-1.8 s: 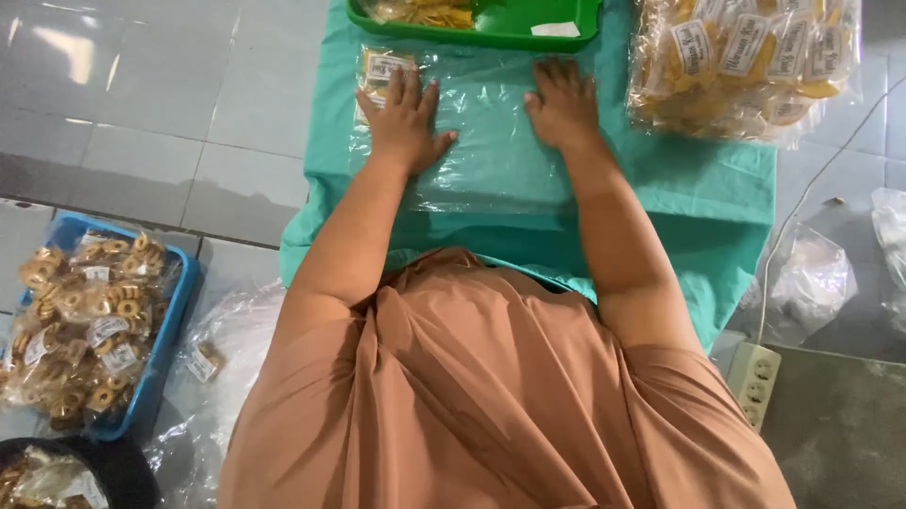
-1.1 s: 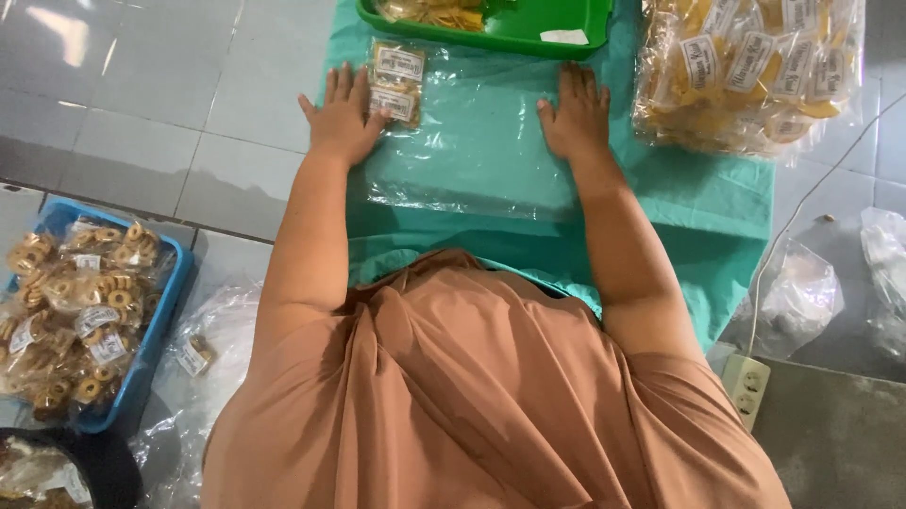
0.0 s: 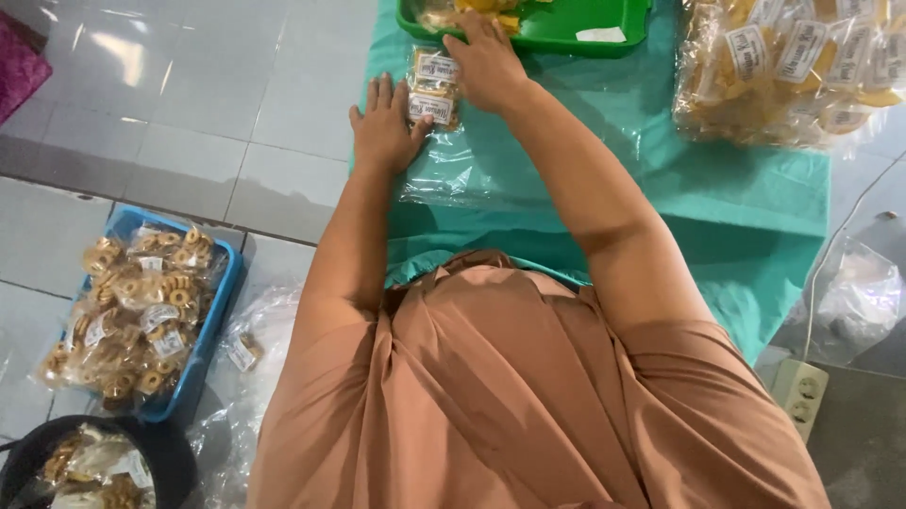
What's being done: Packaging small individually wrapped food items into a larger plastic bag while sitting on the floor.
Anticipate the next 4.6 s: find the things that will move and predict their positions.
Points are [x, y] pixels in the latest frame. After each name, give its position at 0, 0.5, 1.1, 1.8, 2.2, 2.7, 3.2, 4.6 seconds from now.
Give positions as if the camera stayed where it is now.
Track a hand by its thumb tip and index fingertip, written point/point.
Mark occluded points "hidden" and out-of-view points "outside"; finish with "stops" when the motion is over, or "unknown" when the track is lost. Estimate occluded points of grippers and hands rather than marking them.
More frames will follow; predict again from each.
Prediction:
labelled yellow snack packet: [484, 9] outside [505, 73] [550, 202] [556, 196] [557, 188] [557, 179] [565, 201]
left hand: [429, 116]/[400, 82] [428, 115]/[403, 81] [418, 108]/[397, 74] [546, 176]/[554, 168] [544, 173]/[558, 168] [546, 178]/[548, 179] [540, 175]/[544, 166] [553, 192]/[550, 171]
right hand: [462, 71]/[450, 36] [454, 85]/[453, 63] unknown

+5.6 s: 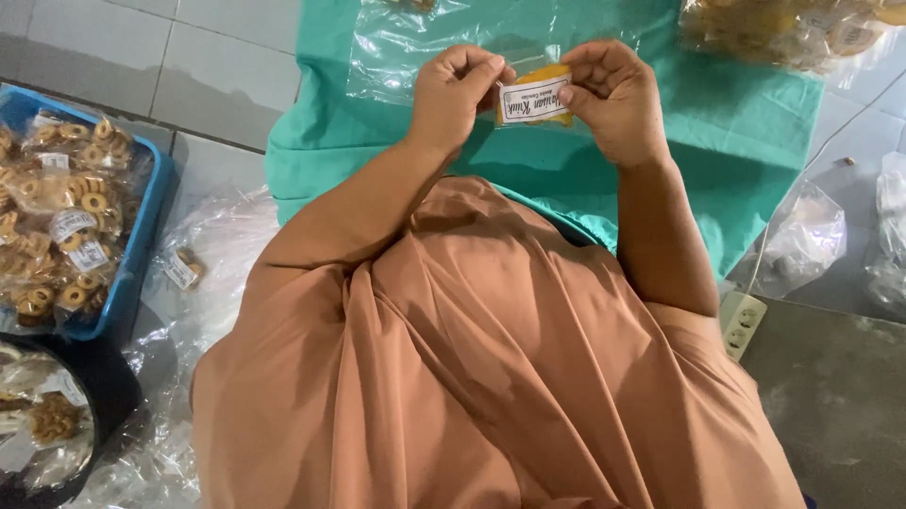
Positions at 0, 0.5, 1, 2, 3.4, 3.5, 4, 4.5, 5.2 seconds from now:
labelled yellow snack packet: [534, 98] [545, 92] [564, 95] [548, 123] [548, 121] [550, 120] [543, 105] [543, 105] [552, 44]
left hand: [494, 65]/[499, 71] [529, 104]/[524, 62] [538, 116]/[533, 95] [519, 88]/[522, 89] [525, 98]/[531, 63] [541, 119]/[541, 85] [534, 104]/[529, 89] [534, 109]/[533, 84] [533, 51]/[534, 31]
right hand: [559, 92]/[567, 62] [569, 90]/[579, 61] [588, 91]/[599, 64] [577, 108]/[576, 65] [572, 97]/[575, 74] [570, 97]/[574, 75] [556, 110]/[564, 63] [561, 108]/[563, 81] [572, 44]/[575, 17]

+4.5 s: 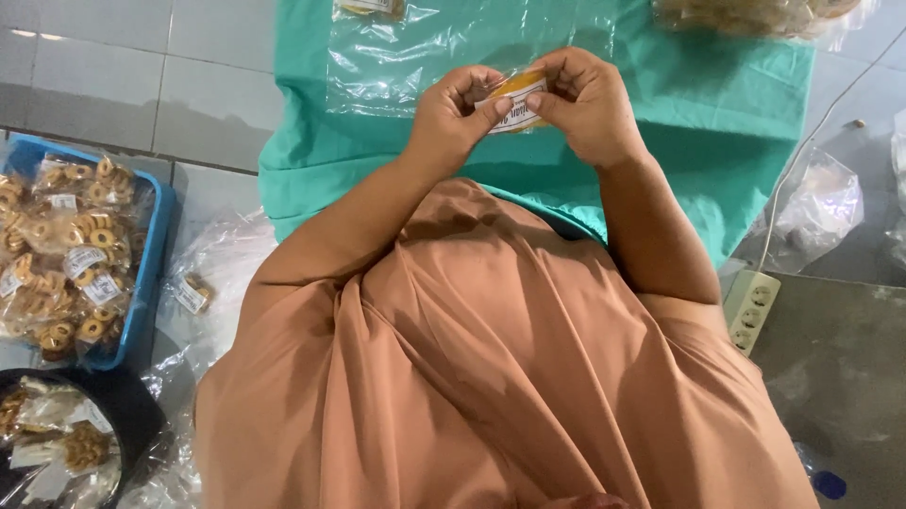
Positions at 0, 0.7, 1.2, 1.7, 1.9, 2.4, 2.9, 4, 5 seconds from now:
labelled yellow snack packet: [514, 103] [521, 42] outside outside outside outside [521, 5] [521, 1] [523, 10]
left hand: [505, 108]/[502, 84] [502, 51]/[502, 31] outside outside [496, 1]/outside outside [496, 3]/outside outside outside
right hand: [533, 103]/[531, 77] [541, 39]/[540, 12] outside [539, 3]/outside [542, 3]/outside [530, 12]/outside [538, 18]/outside [543, 3]/outside outside

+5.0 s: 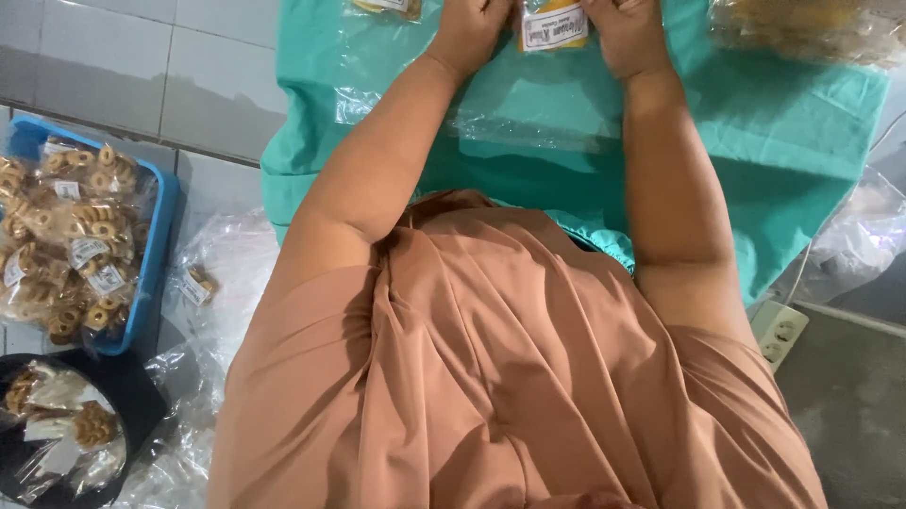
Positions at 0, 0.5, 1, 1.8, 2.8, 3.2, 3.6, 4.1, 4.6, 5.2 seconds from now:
large clear plastic bag: [481, 57] [481, 57] [481, 57] [481, 57] [494, 51] [524, 46] [520, 57] [513, 51] [512, 65] [484, 80]
labelled yellow snack packet: [553, 27] [551, 34] [556, 23] [556, 27] [565, 1] outside outside [714, 74] [633, 84] [527, 67]
left hand: outside/[513, 5] [530, 2]/[527, 7] [532, 5]/outside [540, 31]/[532, 5] [533, 59]/outside [530, 109]/[535, 43] [581, 149]/[613, 95] [592, 163]/[614, 107] [600, 160]/[622, 97] [599, 166]/[620, 109]
right hand: outside outside outside [577, 1]/outside outside outside outside [749, 50]/[752, 37] [652, 65]/[650, 55] [571, 48]/[560, 22]

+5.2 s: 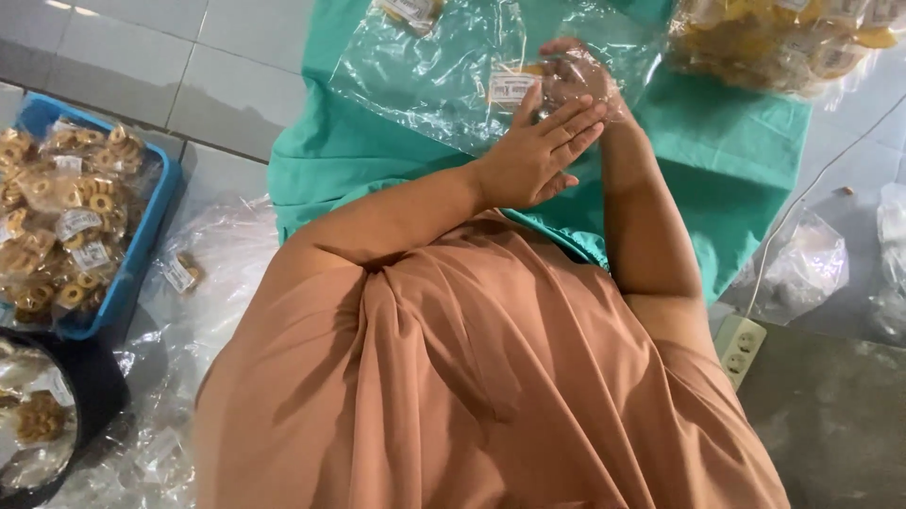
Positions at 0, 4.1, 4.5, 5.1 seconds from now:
large clear plastic bag: [493, 73] [503, 83] [510, 84] [501, 96]
labelled yellow snack packet: [515, 86] [400, 39] [416, 38] [408, 41]
right hand: [556, 73]/[548, 50] [441, 96]/[410, 68] [440, 96]/[427, 64] [548, 125]/[546, 76]

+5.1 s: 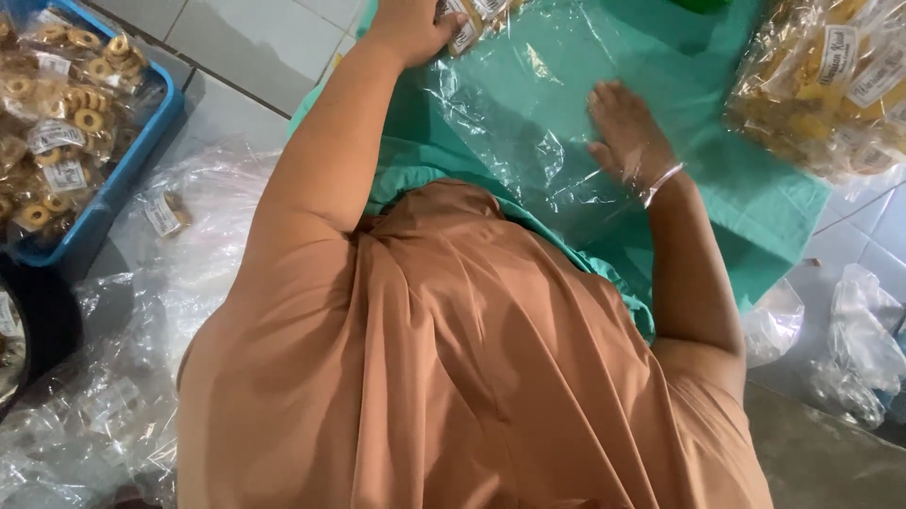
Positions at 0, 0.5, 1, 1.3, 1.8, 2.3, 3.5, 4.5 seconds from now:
large clear plastic bag: [545, 106] [542, 105] [542, 88] [544, 67] [535, 64] [522, 65] [532, 61] [545, 58]
labelled yellow snack packet: [463, 25] [463, 34] [446, 27] [435, 23] [417, 15] stops
left hand: [458, 17]/[442, 4] [464, 8]/[446, 3] [490, 29]/[486, 5] [486, 16]/outside [517, 71]/[507, 10] [513, 75]/[501, 11] [515, 82]/[504, 16] outside
right hand: [587, 146]/[591, 97] [680, 189]/[674, 164] [676, 171]/[662, 145] [669, 165]/[658, 142] [563, 121]/[573, 80] [547, 118]/[562, 74] [617, 69]/[635, 38] [620, 70]/[645, 44]

